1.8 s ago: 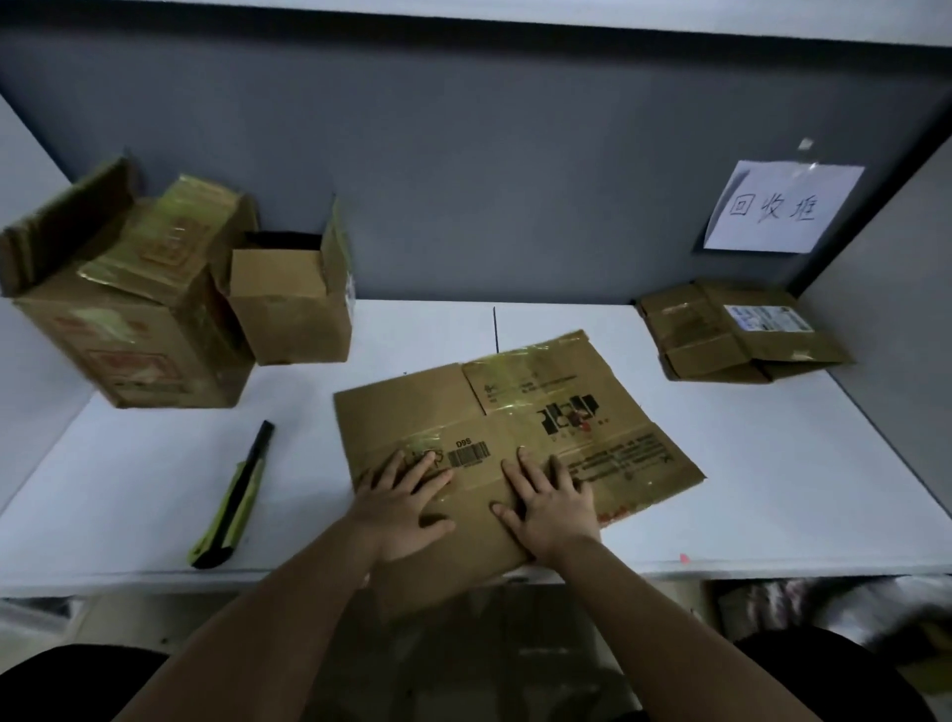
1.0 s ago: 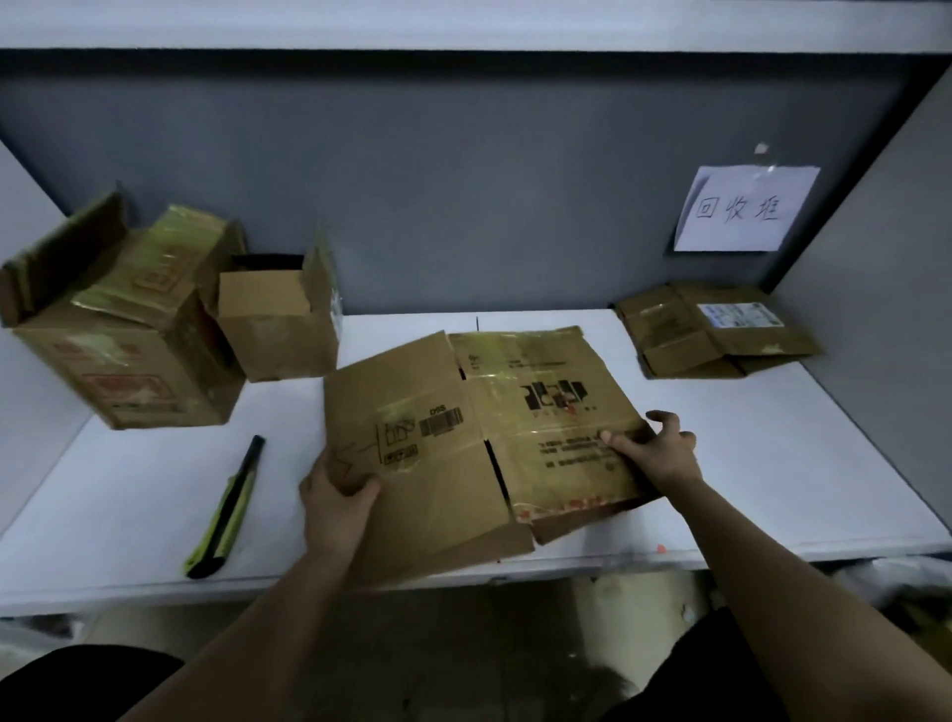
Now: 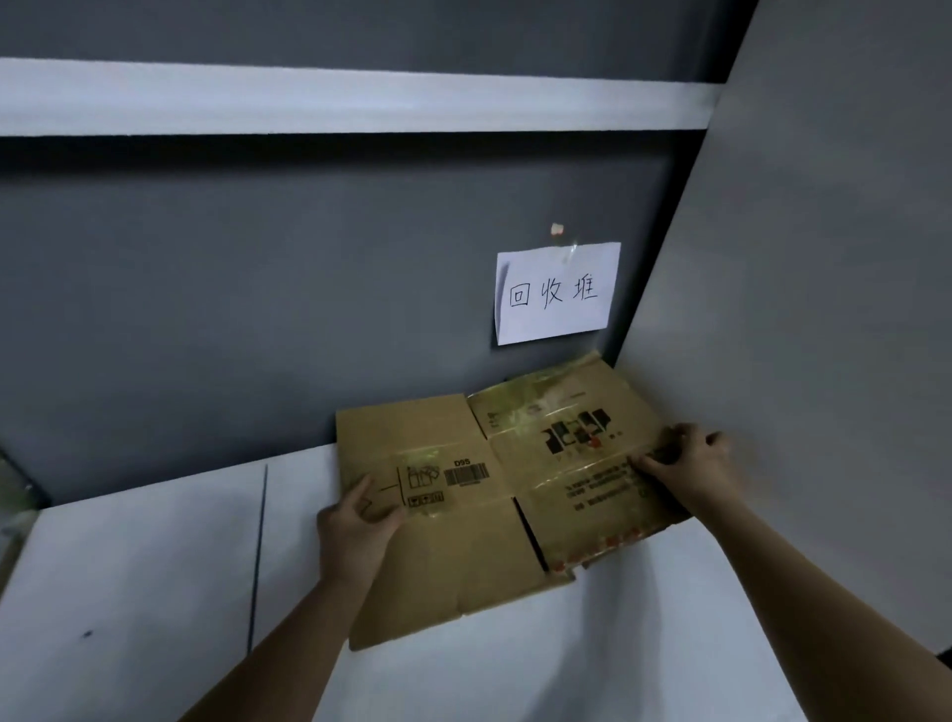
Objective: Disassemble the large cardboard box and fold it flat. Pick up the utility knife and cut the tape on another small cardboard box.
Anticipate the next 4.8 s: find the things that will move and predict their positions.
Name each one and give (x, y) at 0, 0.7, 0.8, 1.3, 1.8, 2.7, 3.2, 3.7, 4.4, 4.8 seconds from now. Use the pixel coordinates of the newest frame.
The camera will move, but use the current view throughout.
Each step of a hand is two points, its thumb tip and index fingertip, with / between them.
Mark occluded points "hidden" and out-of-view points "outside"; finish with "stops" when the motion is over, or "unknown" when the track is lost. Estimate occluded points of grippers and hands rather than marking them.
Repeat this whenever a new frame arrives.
large flattened cardboard box with black print: (506, 488) (347, 558) (325, 567) (320, 554) (460, 536) (508, 541) (515, 528) (559, 454) stops
small flattened cardboard with white label: hidden (573, 425) (568, 423) (631, 355) (530, 437) (549, 438) (549, 435) (550, 415) (560, 399) (560, 399)
left hand: (409, 510)/(372, 474) (209, 574)/(195, 553) (166, 581)/(153, 570) (120, 615)/(106, 585) (328, 553)/(326, 505) (468, 570)/(455, 511) (471, 588)/(475, 527) (440, 534)/(439, 519) outside outside
right hand: (623, 457)/(668, 431) (599, 450)/(598, 464) (587, 446)/(589, 458) (658, 397)/(687, 390) (579, 460)/(581, 453) (572, 462)/(620, 418) (507, 479)/(534, 449) (511, 450)/(536, 428) outside outside

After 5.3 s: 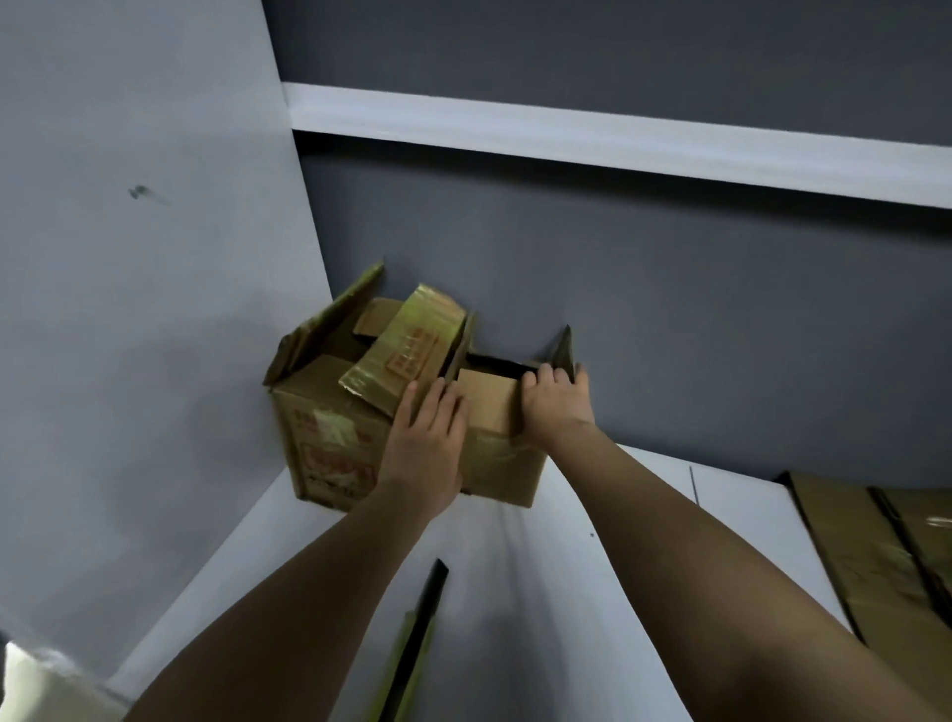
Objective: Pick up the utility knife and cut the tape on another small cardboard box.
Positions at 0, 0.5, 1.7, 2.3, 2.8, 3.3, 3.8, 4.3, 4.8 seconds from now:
small open cardboard box: (503, 429) (557, 543) outside (729, 670) outside outside outside stops
yellow-green and black utility knife: (409, 655) (409, 655) (409, 655) (409, 655) (409, 655) (409, 655) (417, 627) (415, 625) (623, 721)
left hand: (462, 456)/(466, 384) (515, 631)/(523, 599) outside/(623, 665) outside/(719, 647) (632, 698)/(657, 615) (638, 656)/(676, 578) (450, 715)/(394, 644) (451, 705)/(399, 686) outside
right hand: (524, 422)/(530, 374) (687, 670)/(657, 633) outside (801, 570)/(885, 505) (760, 699)/(759, 604) (768, 649)/(763, 572) outside outside outside

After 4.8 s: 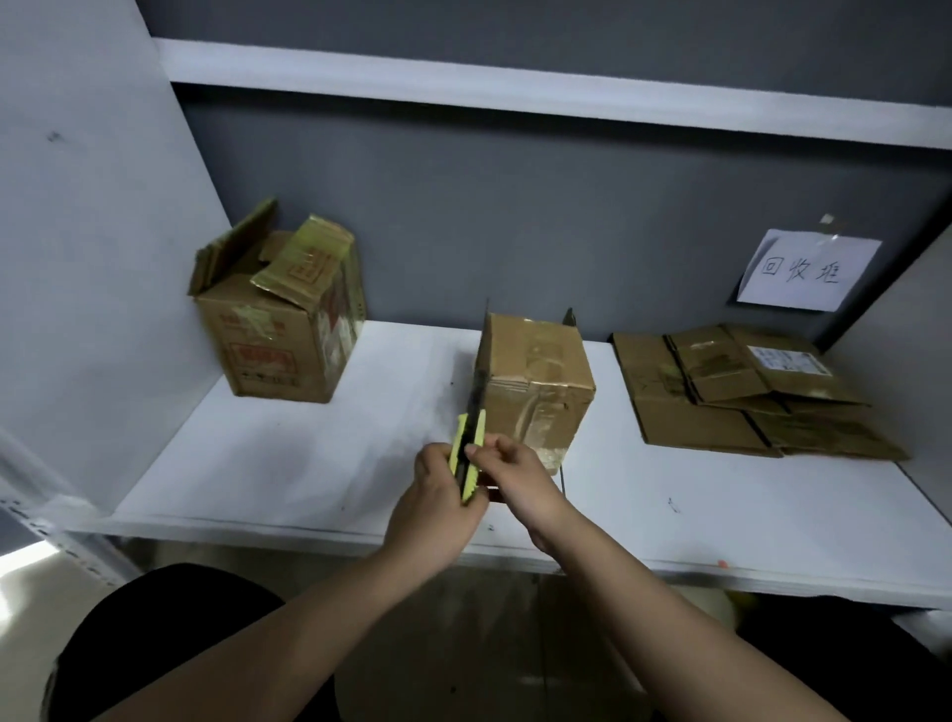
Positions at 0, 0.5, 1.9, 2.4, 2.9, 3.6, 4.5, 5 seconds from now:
small open cardboard box: (533, 387) (533, 387) (523, 371) stops
yellow-green and black utility knife: (467, 451) (610, 348) (536, 316) (584, 300) (575, 326) (582, 337) (560, 329) (556, 325)
left hand: (480, 481)/(455, 451) (485, 414)/(474, 366) (504, 399)/(508, 360) (499, 401)/(504, 364) (516, 403)/(506, 362) (518, 402)/(518, 356) (518, 408)/(518, 354) (515, 393)/(517, 354)
right hand: (468, 449)/(460, 450) (613, 380)/(611, 372) (606, 343)/(568, 336) (673, 316)/(629, 298) (625, 364)/(610, 344) (630, 374)/(611, 355) (612, 365)/(593, 349) (604, 360)/(588, 349)

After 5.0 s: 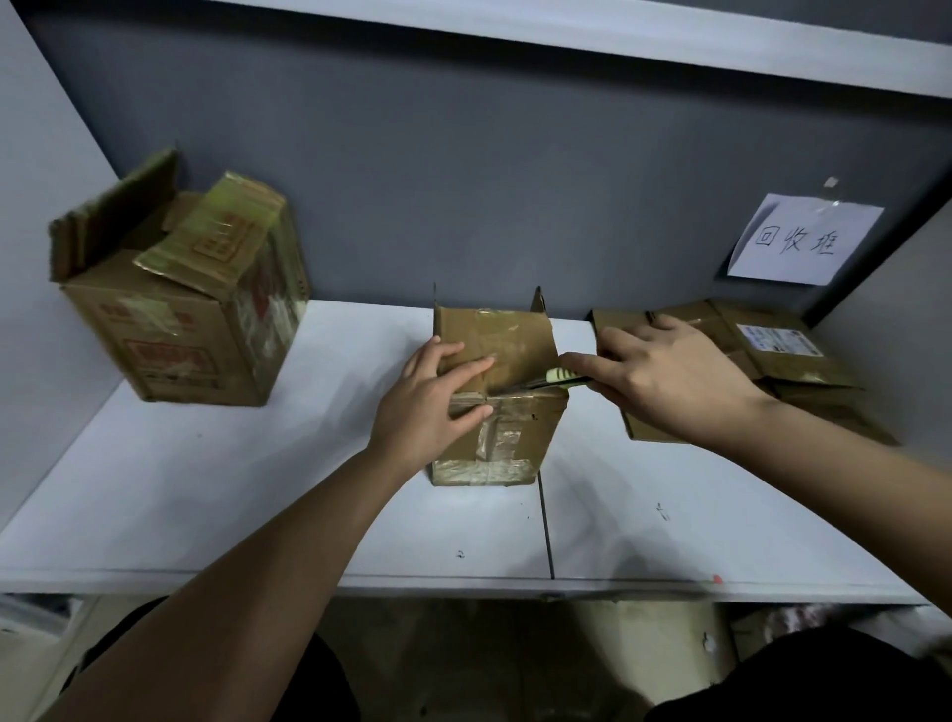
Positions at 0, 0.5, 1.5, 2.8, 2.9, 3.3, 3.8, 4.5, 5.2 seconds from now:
yellow-green and black utility knife: (555, 378) (546, 383) (531, 378) (536, 377) (545, 382) (547, 385) (561, 382) (571, 385) (615, 359)
left hand: (486, 403)/(488, 353) (486, 405)/(488, 355) (487, 408)/(489, 354) (480, 408)/(486, 361) (481, 410)/(488, 362) (480, 409)/(487, 363) (479, 409)/(489, 361) (478, 410)/(488, 360) (503, 417)/(488, 360)
right hand: (595, 366)/(576, 350) (611, 377)/(569, 352) (599, 360)/(560, 353) (606, 365)/(561, 349) (611, 371)/(567, 352) (589, 372)/(563, 355) (591, 377)/(571, 359) (598, 381)/(579, 364) (637, 372)/(636, 349)

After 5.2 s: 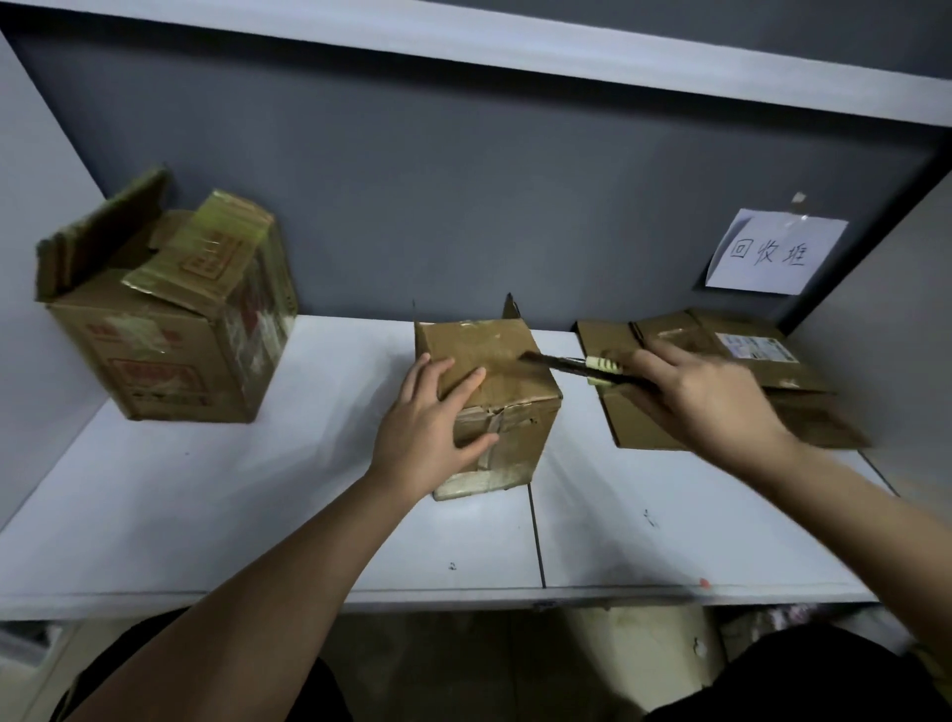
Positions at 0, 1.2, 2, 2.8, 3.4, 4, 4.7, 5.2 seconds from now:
yellow-green and black utility knife: (598, 369) (544, 472) (535, 473) (531, 476) (531, 476) (531, 477) (523, 478) (521, 497)
left hand: (492, 428)/(476, 372) (506, 411)/(490, 368) (502, 411)/(488, 369) (502, 409)/(485, 374) (501, 410)/(484, 376) (501, 410)/(485, 376) (498, 413)/(475, 398) (497, 412)/(474, 396)
right hand: (619, 382)/(618, 360) (539, 492)/(548, 469) (523, 498)/(538, 477) (521, 496)/(534, 473) (519, 503)/(532, 483) (524, 502)/(534, 480) (519, 498)/(531, 483) (520, 513)/(528, 498)

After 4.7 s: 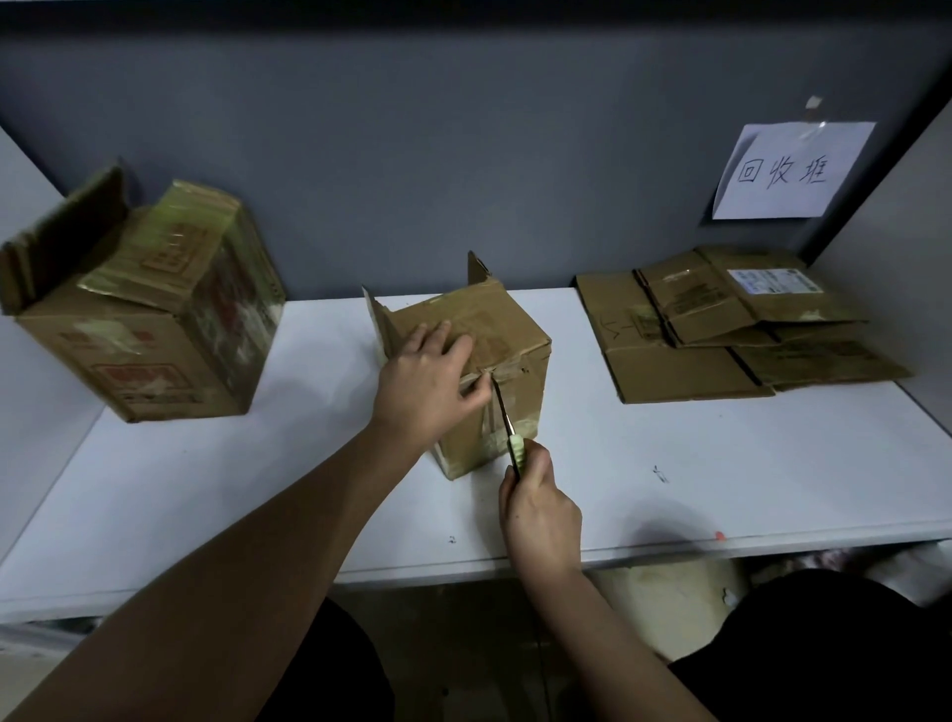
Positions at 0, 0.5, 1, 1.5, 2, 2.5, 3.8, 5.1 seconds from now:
yellow-green and black utility knife: (515, 445) (515, 465) (517, 446) (516, 448) (513, 454) (513, 444) (517, 467) (518, 473)
left hand: (478, 380)/(456, 366) (477, 379)/(456, 364) (476, 378)/(456, 362) (474, 375)/(453, 361) (474, 375)/(453, 361) (473, 373)/(454, 358) (479, 378)/(461, 363) (515, 388)/(480, 321)
right hand: (511, 467)/(524, 450) (514, 481)/(524, 465) (513, 466)/(528, 457) (513, 466)/(525, 453) (504, 480)/(523, 461) (502, 478)/(523, 458) (523, 484)/(534, 461) (525, 496)/(534, 468)

